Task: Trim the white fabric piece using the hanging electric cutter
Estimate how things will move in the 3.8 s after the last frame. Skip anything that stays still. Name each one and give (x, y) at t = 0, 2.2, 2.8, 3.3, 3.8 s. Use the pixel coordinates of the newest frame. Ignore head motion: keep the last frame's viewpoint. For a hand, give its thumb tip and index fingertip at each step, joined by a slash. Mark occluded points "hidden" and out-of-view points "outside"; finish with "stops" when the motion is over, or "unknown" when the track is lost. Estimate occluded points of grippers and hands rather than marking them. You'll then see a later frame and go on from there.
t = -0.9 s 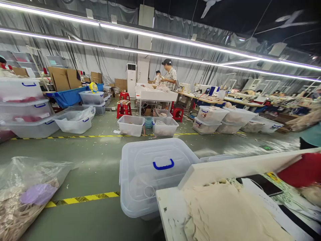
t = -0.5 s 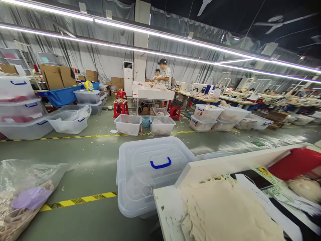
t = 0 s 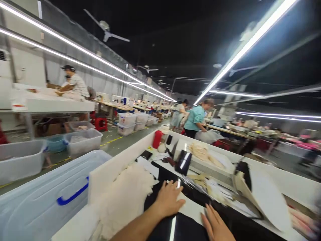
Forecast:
white fabric piece: hidden (128, 189) (145, 213) (161, 227) (167, 232)
left hand: (185, 202)/(183, 188) (131, 166)/(128, 166) (153, 187)/(144, 190) (170, 202)/(157, 205) unknown

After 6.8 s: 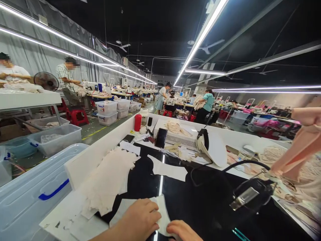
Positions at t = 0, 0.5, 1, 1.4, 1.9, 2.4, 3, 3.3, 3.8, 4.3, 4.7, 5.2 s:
white fabric piece: (143, 211) (149, 220) (152, 225) (151, 226) (148, 225) (148, 225) (147, 224) (147, 222) (147, 220) stops
black electric cutter: (249, 197) (249, 197) (249, 201) (221, 190) (204, 179) (201, 176) (201, 177) (202, 177) (206, 178) (206, 180) (204, 179) (204, 179)
left hand: (157, 229)/(157, 224) outside/(166, 228) outside/(170, 238) outside/(176, 237) (178, 233)/(179, 235) (176, 233)/(179, 235) (172, 235)/(179, 238) (174, 234)/(182, 231) (174, 231)/(181, 230) stops

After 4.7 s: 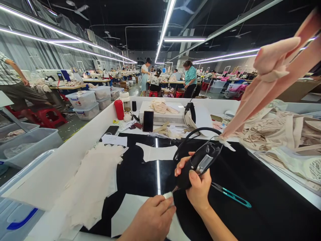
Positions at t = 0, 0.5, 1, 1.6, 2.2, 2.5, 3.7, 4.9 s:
white fabric piece: (143, 212) (142, 212) (143, 212) (142, 212) (140, 207) (139, 205) stops
black electric cutter: (198, 165) (198, 165) (198, 165) (195, 165) (229, 185) (219, 183) (217, 183) (221, 187)
left hand: (171, 213)/(177, 209) (171, 212)/(177, 209) (171, 212)/(176, 208) (170, 213)/(175, 208) (183, 230)/(186, 226) (184, 228)/(185, 221) (178, 223)/(183, 214) (175, 220)/(181, 216)
right hand: (189, 168)/(190, 156) (188, 166)/(190, 156) (187, 167)/(190, 156) (184, 167)/(187, 156) (214, 186)/(215, 171) (205, 185)/(207, 171) (203, 186)/(206, 171) (206, 188)/(209, 176)

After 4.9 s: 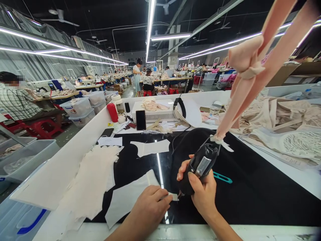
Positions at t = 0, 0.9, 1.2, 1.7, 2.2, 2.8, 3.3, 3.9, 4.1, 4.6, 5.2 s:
white fabric piece: (136, 194) (137, 195) (138, 195) (138, 196) (138, 196) (138, 196) (138, 195) (137, 195) (137, 195) (153, 183) (151, 198)
black electric cutter: (199, 167) (204, 170) (205, 170) (194, 163) (190, 162) (198, 164) (193, 168) (202, 170) (201, 169) (197, 155) (183, 151)
left hand: (169, 203)/(174, 199) (163, 198)/(167, 200) (164, 198)/(168, 200) (166, 199)/(168, 201) (165, 199)/(169, 201) (165, 199)/(168, 201) (165, 199)/(171, 198) (164, 199)/(168, 201) (164, 199)/(169, 201) (155, 194)/(161, 193) (159, 195)/(165, 178)
right hand: (187, 169)/(190, 159) (191, 172)/(193, 160) (194, 173)/(194, 161) (183, 166)/(186, 155) (179, 164)/(183, 155) (185, 166)/(189, 156) (180, 171)/(183, 160) (189, 172)/(192, 161) (188, 172)/(191, 161) (188, 157)/(192, 149) (173, 154)/(176, 153)

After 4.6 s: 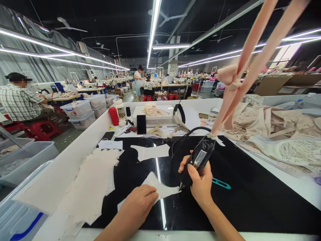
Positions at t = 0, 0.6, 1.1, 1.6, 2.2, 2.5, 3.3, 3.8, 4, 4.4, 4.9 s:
white fabric piece: (153, 187) (151, 204) (147, 207) (147, 208) (147, 209) (147, 209) (148, 211) (148, 211) (149, 208) (149, 199) (149, 203)
black electric cutter: (197, 160) (183, 155) (176, 156) (176, 156) (176, 156) (175, 157) (176, 163) (175, 164) (184, 162) (185, 163) (184, 168)
left hand: (154, 199)/(161, 198) (159, 200)/(165, 183) (155, 204)/(160, 186) (154, 204)/(160, 189) (155, 203)/(159, 189) (155, 205)/(159, 189) (155, 205)/(163, 185) (156, 205)/(162, 186) (156, 198)/(158, 187) (149, 210)/(155, 209) (142, 194)/(153, 193)
right hand: (188, 162)/(192, 154) (173, 158)/(177, 158) (167, 158)/(170, 156) unknown

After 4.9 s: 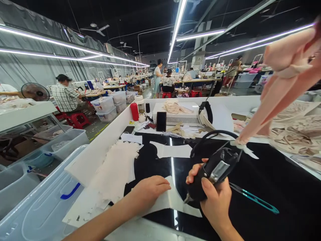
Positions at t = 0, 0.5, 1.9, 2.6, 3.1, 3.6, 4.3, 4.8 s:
black electric cutter: (213, 173) (227, 185) (195, 153) (197, 156) (198, 158) (205, 161) (199, 161) (197, 162)
left hand: (160, 189)/(172, 191) (166, 186)/(174, 187) (166, 187)/(175, 188) (166, 188)/(174, 189) (165, 188)/(174, 189) (168, 190)/(175, 194) (167, 194)/(175, 195) (168, 194)/(175, 197)
right hand: (201, 175)/(203, 164) (213, 188)/(213, 174) (185, 154)/(190, 148) (186, 156)/(191, 150) (187, 158)/(192, 152) (194, 161)/(199, 153) (188, 163)/(192, 155) (187, 163)/(190, 158)

